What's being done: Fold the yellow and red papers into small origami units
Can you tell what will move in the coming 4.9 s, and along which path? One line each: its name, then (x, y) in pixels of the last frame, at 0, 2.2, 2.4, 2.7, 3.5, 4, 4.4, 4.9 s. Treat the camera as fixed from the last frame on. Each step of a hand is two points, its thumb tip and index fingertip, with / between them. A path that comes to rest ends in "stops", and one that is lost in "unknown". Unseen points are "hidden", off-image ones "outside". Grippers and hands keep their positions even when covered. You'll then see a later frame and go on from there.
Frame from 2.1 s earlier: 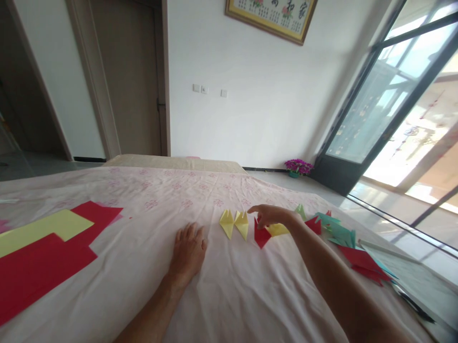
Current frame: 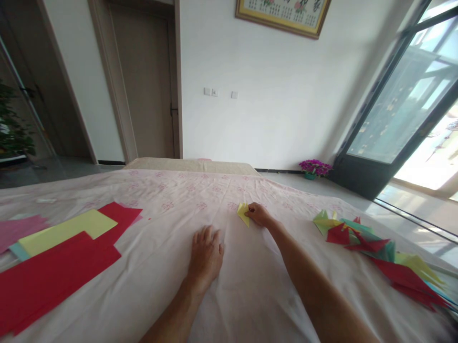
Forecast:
red square paper sheet: (63, 265) hidden (90, 236) (179, 246) (176, 313) (181, 295) (190, 283) (191, 280)
right hand: (244, 212)/(244, 208) (242, 259)/(240, 246) (242, 260)/(239, 246) (241, 266)/(240, 239) (220, 306)/(207, 281) (224, 285)/(226, 300) (223, 278)/(223, 278) (223, 279)/(213, 270)

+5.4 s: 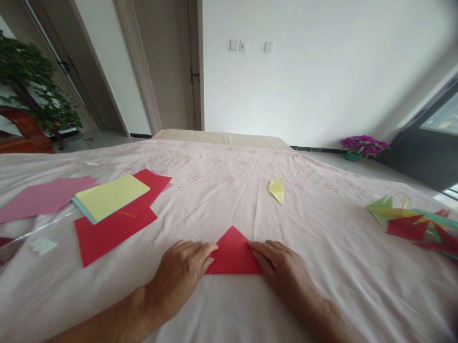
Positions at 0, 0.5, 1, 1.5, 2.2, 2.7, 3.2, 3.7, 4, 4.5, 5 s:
red square paper sheet: (233, 254) (232, 254) (231, 253) (234, 253) (231, 250) (232, 261) (243, 253) (255, 261) (252, 255) (254, 255) (250, 297)
left hand: (208, 261)/(218, 252) (208, 258)/(217, 250) (208, 257)/(217, 250) (210, 260)/(224, 254) (214, 294)/(233, 268) (172, 306)/(208, 277) (154, 309)/(187, 276) (222, 298)/(240, 275) (235, 308)/(243, 276) (231, 297)/(240, 268) (221, 281)/(222, 278)
right hand: (256, 252)/(247, 248) (256, 251)/(246, 246) (256, 250)/(247, 247) (256, 251)/(247, 246) (246, 284)/(236, 275) (290, 297)/(260, 277) (312, 307)/(283, 275) (328, 302)/(301, 264) (316, 295)/(297, 271) (298, 283)/(297, 283) (304, 324)/(303, 311)

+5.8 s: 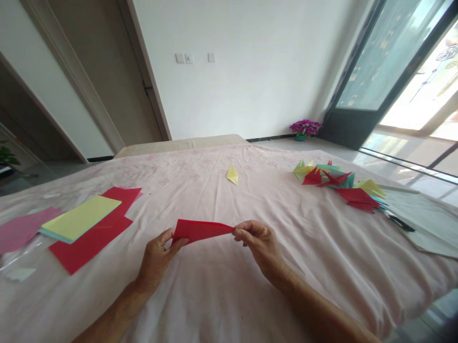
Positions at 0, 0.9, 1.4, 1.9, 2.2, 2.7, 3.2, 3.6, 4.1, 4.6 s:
red square paper sheet: (200, 230) (207, 224) (207, 235) (209, 237) (210, 237) (208, 231) (199, 242) (204, 239) (217, 243) (196, 237)
left hand: (186, 238)/(185, 235) (186, 240)/(182, 249) (189, 246)/(183, 258) (187, 244)/(176, 260) (187, 244)/(174, 261) (184, 240)/(184, 235) (191, 247)/(188, 239) (186, 251)/(190, 251) (197, 255)/(206, 250) (176, 239)/(189, 238)
right hand: (236, 229)/(236, 234) (238, 225)/(236, 222) (212, 224)/(213, 226) (213, 220)/(220, 231) (216, 219)/(222, 231) (215, 224)/(224, 231) (201, 240)/(219, 240) (219, 214)/(223, 228) (235, 214)/(233, 211) (221, 237)/(201, 237)

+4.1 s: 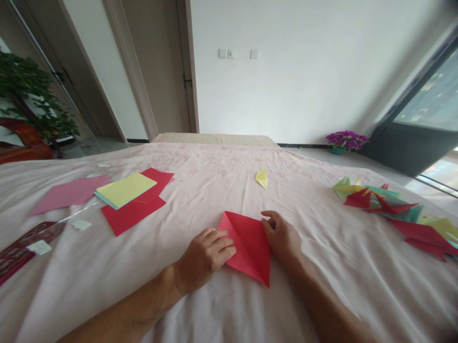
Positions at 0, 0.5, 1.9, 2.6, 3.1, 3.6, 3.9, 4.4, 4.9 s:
red square paper sheet: (245, 245) (226, 234) (228, 221) stops
left hand: (227, 252)/(236, 249) (206, 230)/(217, 232) (213, 218)/(203, 225) (211, 216)/(203, 224) (211, 215)/(203, 224) (211, 215)/(202, 224) (211, 215)/(202, 224) (213, 220)/(223, 218) (212, 240)/(226, 226)
right hand: (266, 220)/(262, 216) (251, 241)/(232, 235) (244, 223)/(238, 222) (244, 223)/(238, 220) (244, 222)/(238, 219) (245, 222)/(238, 219) (244, 221)/(238, 219) (244, 221)/(240, 223) (242, 225)/(238, 222)

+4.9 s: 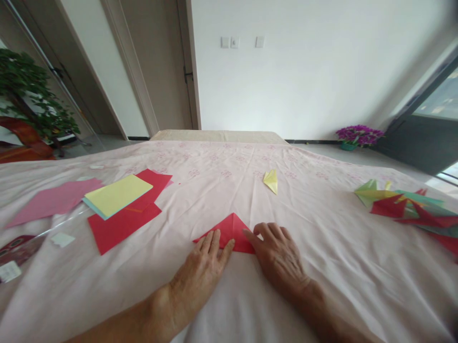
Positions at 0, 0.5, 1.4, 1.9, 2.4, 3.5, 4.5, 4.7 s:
red square paper sheet: (232, 234) (233, 237) (230, 259) (216, 282) (223, 280) (229, 270) (232, 246) (231, 246)
left hand: (214, 261)/(232, 243) (191, 263)/(213, 245) (198, 259)/(204, 227) (190, 263)/(194, 280) (194, 256)/(206, 268) (195, 258)/(213, 254) (214, 239)/(206, 244) (210, 240)/(210, 230)
right hand: (251, 243)/(246, 239) (267, 268)/(255, 259) (263, 278)/(249, 284) (259, 270)/(242, 264) (246, 266)/(247, 234) (261, 272)/(240, 261) (259, 249)/(258, 224) (256, 252)/(247, 241)

